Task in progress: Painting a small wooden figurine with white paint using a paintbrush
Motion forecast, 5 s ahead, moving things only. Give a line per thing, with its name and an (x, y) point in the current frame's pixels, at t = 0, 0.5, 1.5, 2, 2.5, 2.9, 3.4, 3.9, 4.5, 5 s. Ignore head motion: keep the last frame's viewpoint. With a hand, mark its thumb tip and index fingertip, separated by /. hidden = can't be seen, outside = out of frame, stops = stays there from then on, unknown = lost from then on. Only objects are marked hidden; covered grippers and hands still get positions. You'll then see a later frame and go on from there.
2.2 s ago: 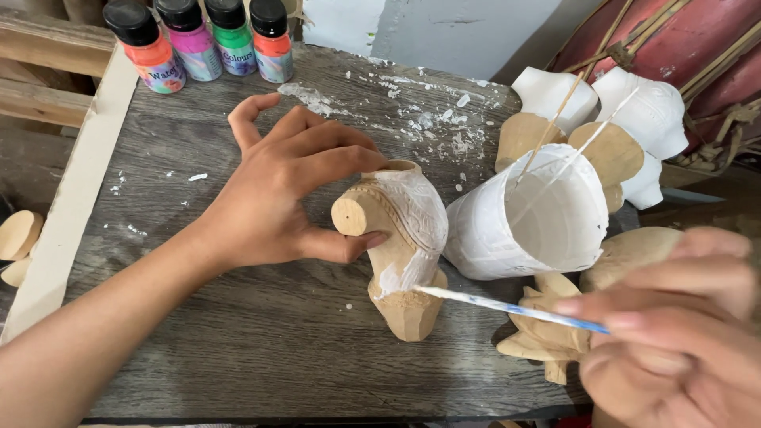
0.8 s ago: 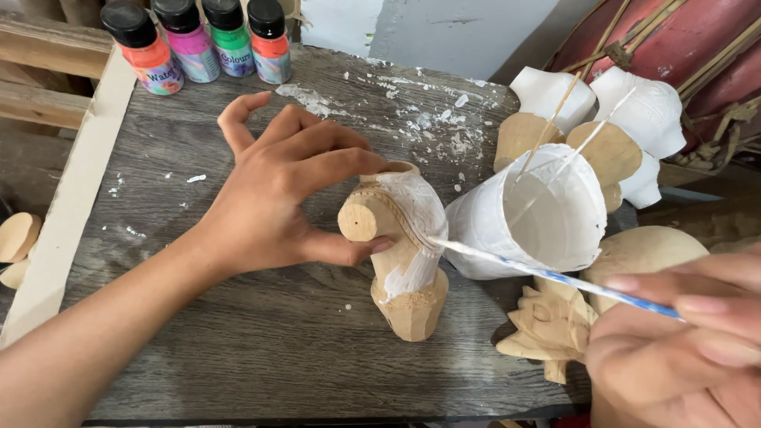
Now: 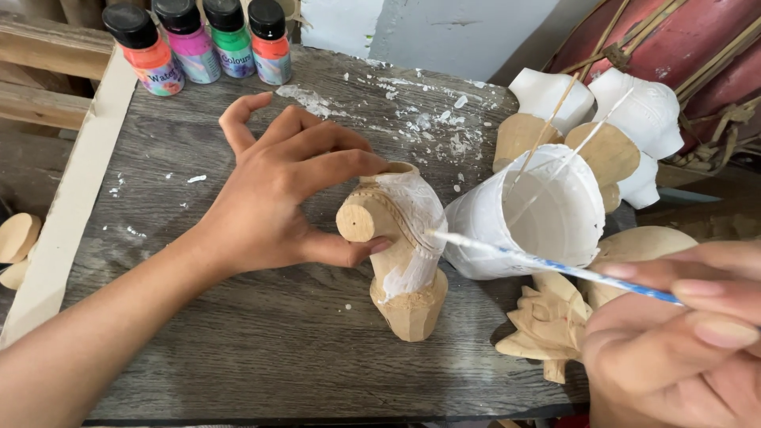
blue and white paintbrush: (565, 269) (568, 276) (543, 287) (543, 285) (505, 307) (534, 291) (517, 302) (515, 293) (509, 291) (557, 269)
left hand: (386, 245)/(394, 170) (388, 242)/(393, 169) (390, 245)/(394, 169) (389, 243)/(393, 168) (389, 243)/(395, 169) (388, 240)/(395, 169) (387, 244)/(394, 170) (374, 242)/(391, 176) (353, 234)/(389, 171) (361, 242)/(386, 174)
right hand: (736, 314)/(684, 301) (715, 311)/(679, 293) (694, 299)/(659, 292) (671, 300)/(641, 303) (610, 313)/(567, 295) (650, 304)/(622, 300) (624, 314)/(597, 301) (631, 282)/(605, 277) (609, 283)/(585, 271) (703, 287)/(647, 275)

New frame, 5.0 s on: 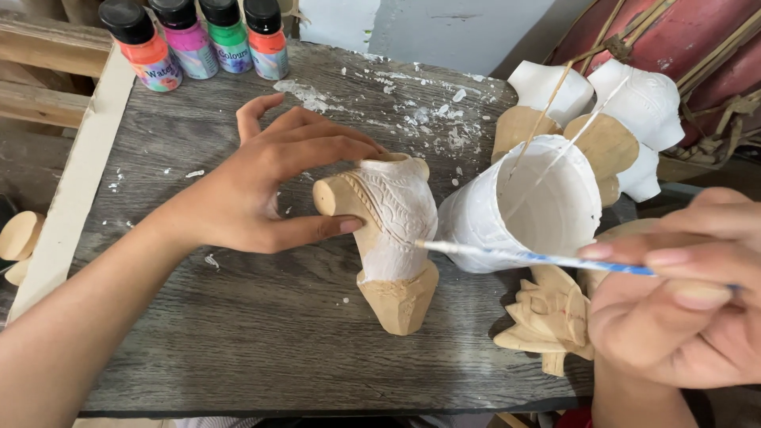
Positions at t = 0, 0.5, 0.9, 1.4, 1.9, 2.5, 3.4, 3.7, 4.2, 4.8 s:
carved wooden torso figurine: (394, 237) (398, 239) (400, 245) (400, 245) (400, 245) (399, 245) (400, 245) (399, 244) (401, 247) (389, 253)
blue and white paintbrush: (549, 259) (563, 252) (540, 286) (564, 267) (519, 300) (538, 294) (576, 265) (578, 269) (556, 283) (689, 167)
left hand: (355, 234)/(379, 166) (372, 250)/(376, 171) (391, 254)/(395, 173) (389, 256)/(392, 175) (389, 255)/(389, 175) (391, 251)/(393, 175) (386, 253)/(398, 174) (386, 254)/(399, 173) (383, 253)/(398, 175) (339, 238)/(389, 179)
right hand: (693, 274)/(639, 264) (718, 273)/(676, 255) (712, 305)/(667, 297) (743, 312)/(685, 288) (681, 318)/(636, 307) (696, 324)/(642, 305) (757, 303)/(694, 284) outside/(682, 292) (727, 333)/(682, 304) outside

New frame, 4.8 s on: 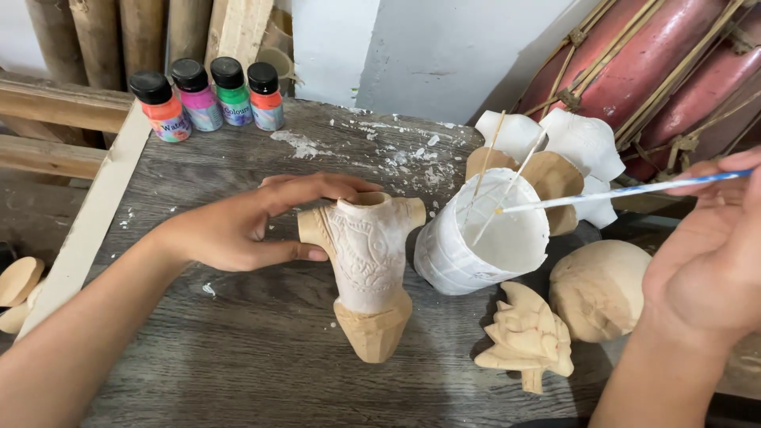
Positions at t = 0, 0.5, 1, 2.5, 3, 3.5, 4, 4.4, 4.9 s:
carved wooden torso figurine: (369, 267) (362, 269) (361, 265) (371, 267) (374, 274) (376, 277) stops
blue and white paintbrush: (618, 193) (526, 222) (496, 234) (581, 191) (586, 187) (582, 184) (574, 174) (572, 173) (518, 216)
left hand: (326, 256)/(367, 205) (312, 237)/(359, 200) (316, 234)/(355, 193) (320, 252)/(361, 198) (323, 269)/(362, 202) (331, 253)/(368, 205) (330, 250)/(369, 205) (335, 249)/(371, 205) (338, 245)/(372, 205)
right hand: (759, 181)/(730, 175) (564, 188)/(554, 196) (512, 213)/(504, 220) (707, 152)/(672, 158) (714, 149)/(679, 155) (699, 143)/(680, 150) (660, 134)/(637, 150) (654, 132)/(635, 150) (622, 165)/(603, 173)

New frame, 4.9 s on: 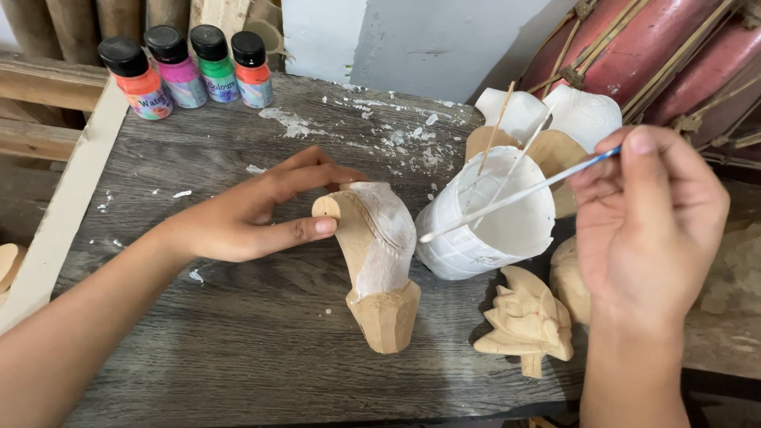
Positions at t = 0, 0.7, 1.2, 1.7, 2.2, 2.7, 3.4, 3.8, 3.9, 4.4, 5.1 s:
blue and white paintbrush: (523, 194) (488, 256) (499, 258) (497, 287) (506, 295) (505, 305) (502, 324) (509, 325) (508, 324) (502, 332) (497, 340)
left hand: (332, 226)/(368, 183) (336, 234)/(374, 184) (339, 245)/(374, 189) (338, 258)/(377, 190) (343, 267)/(379, 195) (344, 283)/(378, 206) (342, 294)/(380, 214) (340, 303)/(384, 222) stops
right hand: (638, 137)/(616, 146) (591, 248)/(573, 238) (621, 261)/(594, 249) (635, 329)/(580, 300) (634, 321)/(620, 321) (650, 360)/(619, 345) (623, 378)/(611, 362) (646, 385)/(612, 372) (657, 389)/(614, 377) (629, 362)/(593, 376) (605, 374)/(573, 382)

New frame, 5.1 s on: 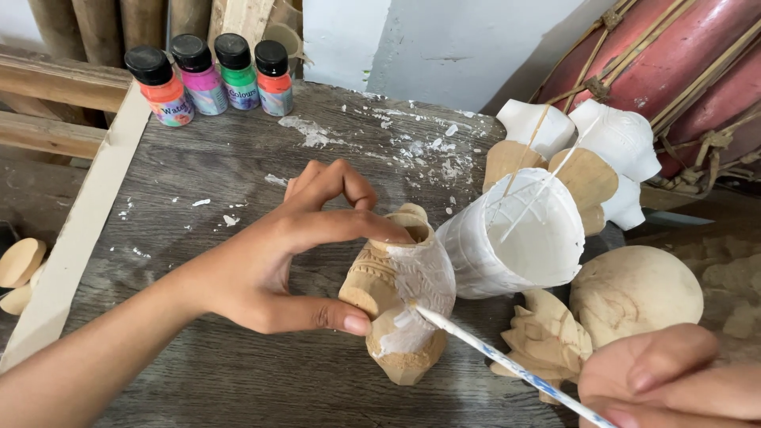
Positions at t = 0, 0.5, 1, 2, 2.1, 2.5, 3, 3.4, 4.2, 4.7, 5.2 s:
carved wooden torso figurine: (401, 294) (401, 293) (402, 293) (400, 288) (399, 287) (401, 289) (404, 288) (403, 290) (402, 289) (394, 277) (391, 276)
blue and white paintbrush: (523, 373) (521, 377) (518, 372) (514, 368) (517, 373) (521, 362) (528, 361) (534, 359) (530, 327) (494, 258) (494, 255)
left hand: (364, 333)/(410, 247) (363, 332)/(408, 244) (365, 331)/(410, 245) (363, 341)/(407, 248) (364, 343)/(407, 250) (368, 351)/(411, 256) (370, 350)/(413, 257) (367, 351)/(413, 260) (368, 343)/(411, 250) (352, 277)/(389, 205) (342, 253)/(377, 197)
right hand: (643, 423)/(604, 424) (666, 372)/(637, 418) (683, 367)/(664, 372) (622, 390)/(612, 421) (633, 371)/(620, 413) (648, 366)/(628, 406) unknown

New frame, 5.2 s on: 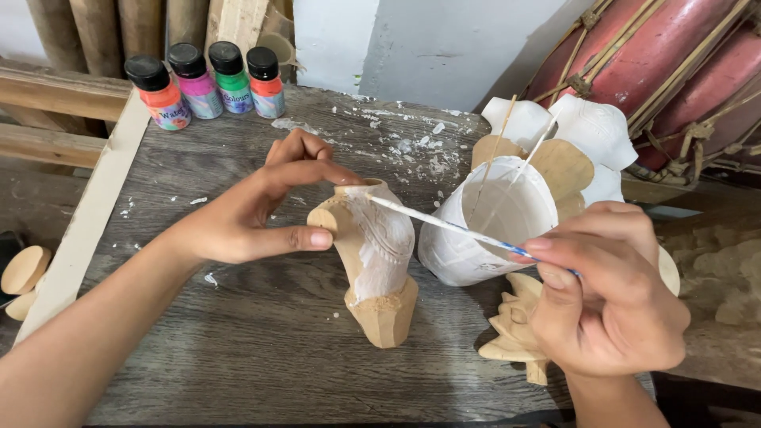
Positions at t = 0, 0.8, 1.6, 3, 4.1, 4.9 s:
blue and white paintbrush: (466, 233) (444, 266) (435, 277) (445, 270) (452, 271) (480, 271)
left hand: (327, 238)/(361, 187) (329, 231)/(360, 184) (331, 230)/(356, 183) (334, 226)/(356, 184) (334, 231)/(357, 184) (312, 225)/(346, 187)
right hand: (554, 264)/(551, 248) (531, 325)/(520, 300) (505, 338)/(510, 307) (537, 296)/(516, 281) (529, 304)/(535, 292) (565, 311)/(569, 278)

